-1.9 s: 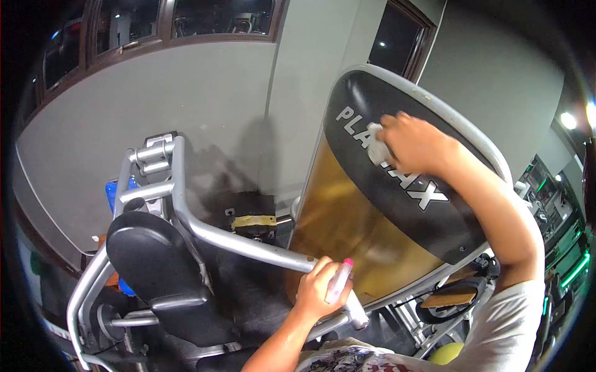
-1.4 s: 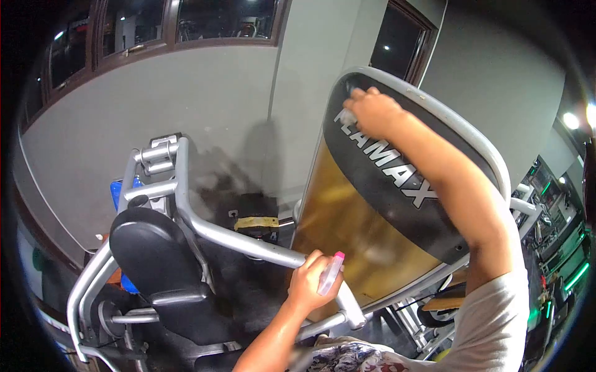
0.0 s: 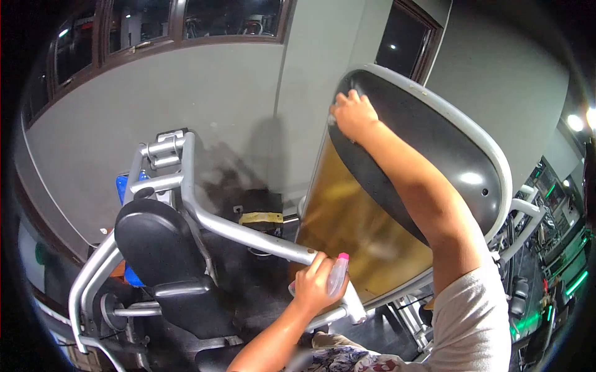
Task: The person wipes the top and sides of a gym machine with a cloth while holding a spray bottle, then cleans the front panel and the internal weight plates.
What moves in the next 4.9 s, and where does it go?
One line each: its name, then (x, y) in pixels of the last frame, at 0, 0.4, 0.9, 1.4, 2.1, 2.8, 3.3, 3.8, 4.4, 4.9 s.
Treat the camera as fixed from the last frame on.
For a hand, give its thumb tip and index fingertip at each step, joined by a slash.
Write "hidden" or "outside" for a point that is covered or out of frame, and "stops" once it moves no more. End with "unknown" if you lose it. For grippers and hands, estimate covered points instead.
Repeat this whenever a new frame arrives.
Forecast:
gray cleaning cloth: (332, 119) (375, 178) (380, 141) (383, 103) (419, 148) (404, 205) (456, 148) (445, 120) (413, 110) (355, 151)
right hand: (341, 119)/(338, 113) (355, 209)/(352, 201) (336, 134)/(334, 129) (394, 106)/(388, 92) (433, 159)/(427, 152) (410, 232)/(407, 216) (470, 164)/(467, 151) (456, 131)/(454, 116) (422, 117)/(421, 99) (368, 151)/(362, 133)

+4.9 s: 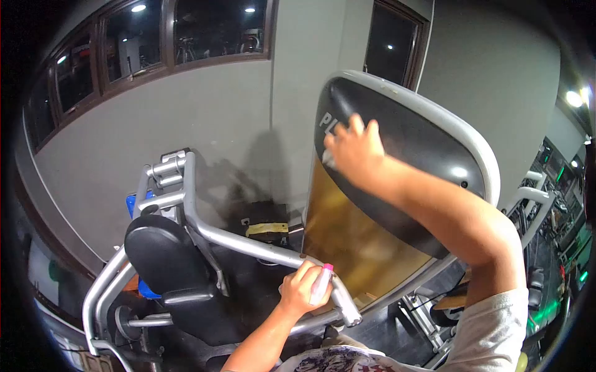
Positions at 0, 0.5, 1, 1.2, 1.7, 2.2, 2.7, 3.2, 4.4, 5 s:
gray cleaning cloth: (330, 158) (357, 104) (334, 82) (326, 75) (341, 129) (332, 152) (350, 151) (398, 123) (478, 238) (464, 127)
clear spray bottle with pink nozzle: (319, 286) (307, 277) (305, 276) (312, 279) (320, 284) (316, 288) (304, 286) (291, 294) (472, 326) (479, 280)
left hand: (327, 278)/(326, 271) (316, 272)/(310, 264) (312, 273)/(308, 262) (318, 279)/(315, 265) (327, 285)/(323, 273) (323, 284)/(320, 275) (314, 278)/(310, 268) (301, 285)/(295, 282) (478, 311)/(465, 315) (484, 269)/(476, 271)
right hand: (342, 156)/(336, 140) (326, 106)/(328, 100) (306, 122)/(307, 117) (326, 76)/(328, 70) (318, 152)/(318, 147) (336, 147)/(335, 143) (327, 186)/(327, 179) (414, 130)/(412, 122) (478, 253)/(481, 244) (474, 129)/(463, 116)

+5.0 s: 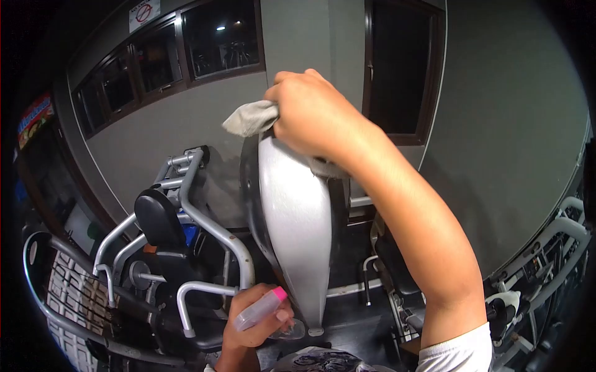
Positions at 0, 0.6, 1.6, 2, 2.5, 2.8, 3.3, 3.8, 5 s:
gray cleaning cloth: (256, 118) (286, 84) (280, 76) (298, 101) (314, 110) (319, 158) (331, 160) (349, 168) (327, 154)
clear spray bottle with pink nozzle: (265, 313) (264, 296) (392, 258) (404, 230) (383, 217) (371, 229) stops
left hand: (287, 310)/(282, 306) (290, 296)/(280, 285) (385, 237)/(365, 249) (407, 211)/(383, 231) (380, 202)/(379, 214) (361, 209)/(366, 225) (362, 201)/(356, 215) (360, 203)/(356, 218) (357, 207)/(348, 217)
right hand: (291, 115)/(273, 104) (302, 85)/(294, 76) (289, 73)/(281, 67) (298, 89)/(299, 79) (317, 115)/(312, 98) (327, 160)/(320, 139) (342, 182)/(336, 178) (363, 177)/(354, 176) (338, 161)/(329, 160)

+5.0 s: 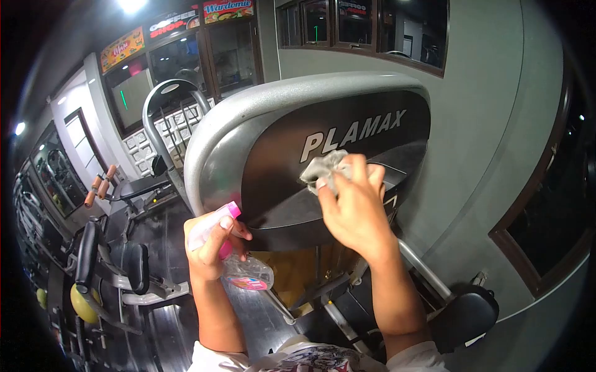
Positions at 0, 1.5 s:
gray cleaning cloth: (325, 171) (292, 204)
right hand: (324, 189)/(330, 181) (260, 235)/(277, 228)

